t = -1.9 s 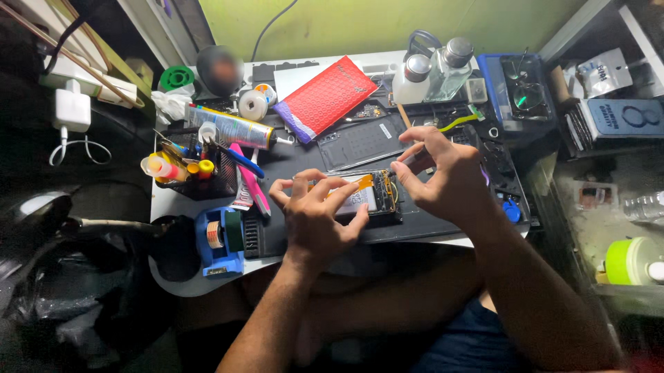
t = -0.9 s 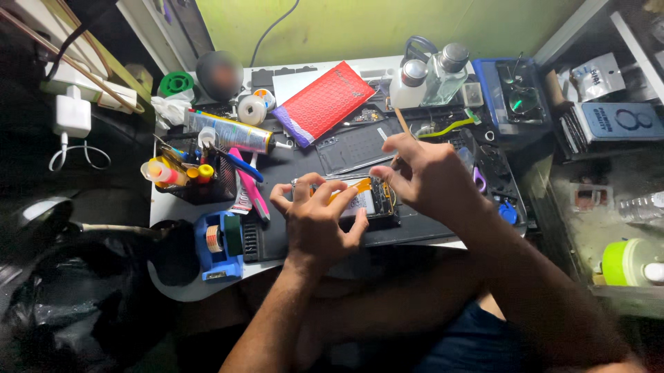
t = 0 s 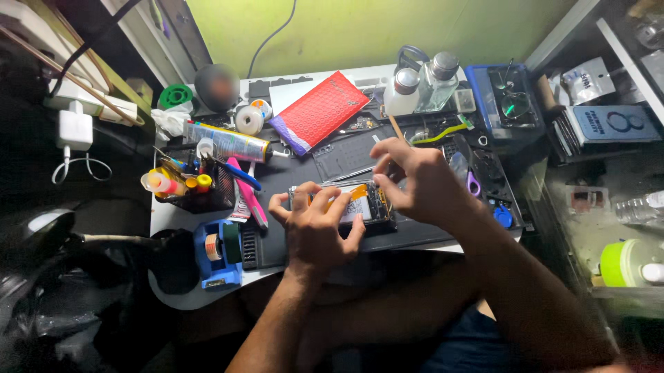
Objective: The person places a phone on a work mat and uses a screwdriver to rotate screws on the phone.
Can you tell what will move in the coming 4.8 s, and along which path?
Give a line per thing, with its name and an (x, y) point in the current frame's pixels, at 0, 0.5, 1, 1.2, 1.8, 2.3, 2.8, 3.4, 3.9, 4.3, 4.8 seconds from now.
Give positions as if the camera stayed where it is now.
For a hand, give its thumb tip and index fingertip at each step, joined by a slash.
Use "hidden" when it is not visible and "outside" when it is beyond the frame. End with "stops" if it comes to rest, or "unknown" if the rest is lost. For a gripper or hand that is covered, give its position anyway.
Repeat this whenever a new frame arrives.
precision screwdriver: (386, 169) (383, 167) (393, 157) (430, 151) (459, 161) (440, 164) (438, 167) (426, 176) (431, 179) stops
left hand: (359, 221)/(350, 204) (374, 227)/(366, 202) (373, 232)/(369, 206) (373, 235)/(369, 208) (420, 226)/(404, 188) (415, 237)/(406, 209) (412, 229)/(400, 202) (381, 198)/(380, 196) (382, 200)/(379, 200) (384, 199)/(379, 198) (383, 203)/(378, 205)
right hand: (375, 183)/(372, 154) (375, 183)/(370, 157) (383, 175)/(374, 146) (413, 146)/(430, 124) (445, 151)/(463, 135) (426, 162)/(442, 141) (430, 154)/(450, 139) (411, 164)/(427, 150) (417, 169)/(435, 150) (413, 169)/(435, 152) (412, 173)/(434, 152)

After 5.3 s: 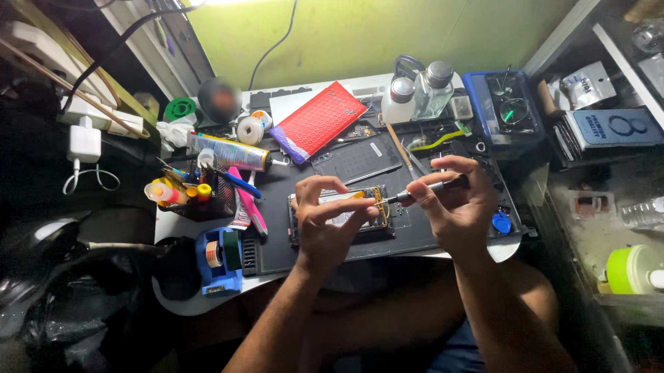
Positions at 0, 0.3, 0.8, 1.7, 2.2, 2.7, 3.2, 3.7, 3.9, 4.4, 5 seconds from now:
precision screwdriver: (425, 190) (425, 191) (428, 194) (426, 195) (418, 198) (420, 197) (419, 199) (410, 203) (405, 206) (397, 209) (398, 208)
left hand: (383, 213)/(379, 205) (382, 214)/(379, 206) (383, 211)/(379, 204) (381, 214)/(377, 207) (366, 222)/(364, 207) (373, 231)/(386, 224) (369, 240)/(381, 231) (374, 240)/(387, 231) (371, 234)/(388, 231) (367, 240)/(386, 231) (365, 233)/(390, 228)
right hand: (410, 185)/(431, 160) (412, 185)/(432, 162) (410, 188)/(433, 166) (405, 194)/(432, 167) (406, 193)/(412, 168) (403, 199)/(410, 169) (403, 197)/(412, 172) (394, 203)/(397, 177) (393, 207)/(392, 183) (387, 218)/(378, 192) (386, 212)/(386, 189)

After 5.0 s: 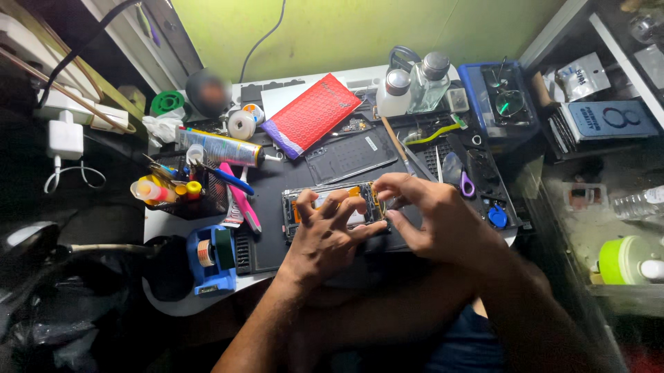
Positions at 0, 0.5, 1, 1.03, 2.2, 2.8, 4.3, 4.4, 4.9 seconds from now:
precision screwdriver: (393, 203) (390, 202) (397, 201) (397, 201) (431, 178) (396, 185) (389, 198) (394, 193) (397, 159)
left hand: (360, 228)/(385, 223) (359, 231)/(387, 225) (358, 234)/(376, 234) (359, 234)/(375, 235) (371, 241)/(390, 221) (363, 221)/(358, 209) (361, 217)/(357, 219) (362, 219)/(359, 219) (368, 227)/(367, 221)
right hand: (381, 207)/(381, 184) (381, 206)/(382, 189) (387, 205)/(389, 190) (388, 206)/(387, 190) (419, 171)/(430, 153) (384, 168)/(398, 155) (372, 198)/(374, 180) (376, 193)/(380, 174) (380, 155)/(389, 138)

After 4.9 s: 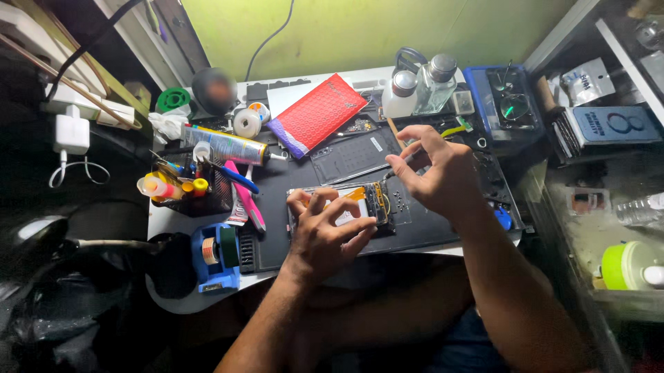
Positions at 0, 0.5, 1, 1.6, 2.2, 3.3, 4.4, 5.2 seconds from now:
precision screwdriver: (405, 161) (395, 163) (388, 161) (391, 166) (389, 162) (431, 169) (410, 195) (410, 192)
left hand: (374, 228)/(372, 222) (377, 229)/(363, 230) (361, 215)/(356, 206) (362, 220)/(356, 208) (374, 230)/(372, 206) (373, 233)/(370, 209) (365, 213)/(360, 209) (364, 212)/(362, 211)
right hand: (388, 156)/(397, 139) (382, 162)/(387, 145) (383, 172)/(375, 146) (378, 165)/(388, 152) (383, 173)/(378, 146) (419, 171)/(431, 143) (386, 201)/(404, 172) (393, 199)/(410, 166)

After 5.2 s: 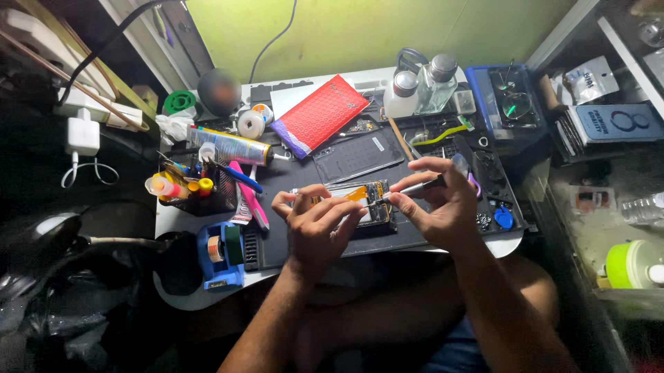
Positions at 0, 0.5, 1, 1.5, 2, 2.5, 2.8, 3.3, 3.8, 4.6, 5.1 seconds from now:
precision screwdriver: (408, 191) (421, 183) (412, 187) (402, 185) (406, 182) (405, 187) (407, 190) (445, 170) (443, 179) (412, 187) (410, 187)
left hand: (364, 210)/(362, 209) (377, 219)/(367, 203) (373, 226)/(363, 218) (371, 224)/(364, 216) (371, 223)/(362, 214) (381, 225)/(377, 214) (382, 232)/(382, 214) (383, 237)/(390, 208) (381, 241)/(383, 212) (374, 213)/(370, 214) (367, 211)/(369, 213)
right hand: (391, 198)/(409, 165) (401, 183)/(417, 153) (397, 189)/(398, 161) (388, 186)/(395, 173) (391, 188)/(397, 170) (390, 187)/(394, 170) (389, 194)/(391, 168) (428, 173)/(437, 153) (432, 177)/(440, 159) (401, 180)/(413, 161) (394, 182)/(407, 162)

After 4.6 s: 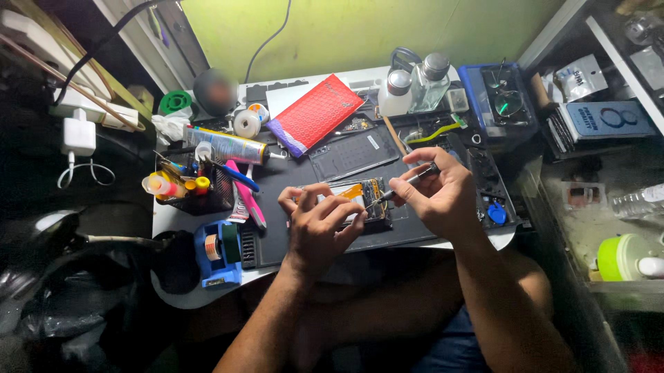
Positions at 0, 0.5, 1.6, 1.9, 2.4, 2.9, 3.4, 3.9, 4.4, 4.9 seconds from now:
precision screwdriver: (404, 184) (402, 184) (399, 186) (400, 186) (397, 186) (407, 168) (396, 172) (382, 172) (385, 176) (390, 172)
right hand: (393, 177)/(405, 159) (386, 179)/(399, 160) (386, 181)/(399, 159) (387, 183)/(398, 159) (377, 197)/(392, 152) (393, 173)/(403, 136) (384, 175)/(385, 142) (381, 184)/(366, 149) (376, 179)/(377, 157) (378, 172)/(381, 156)

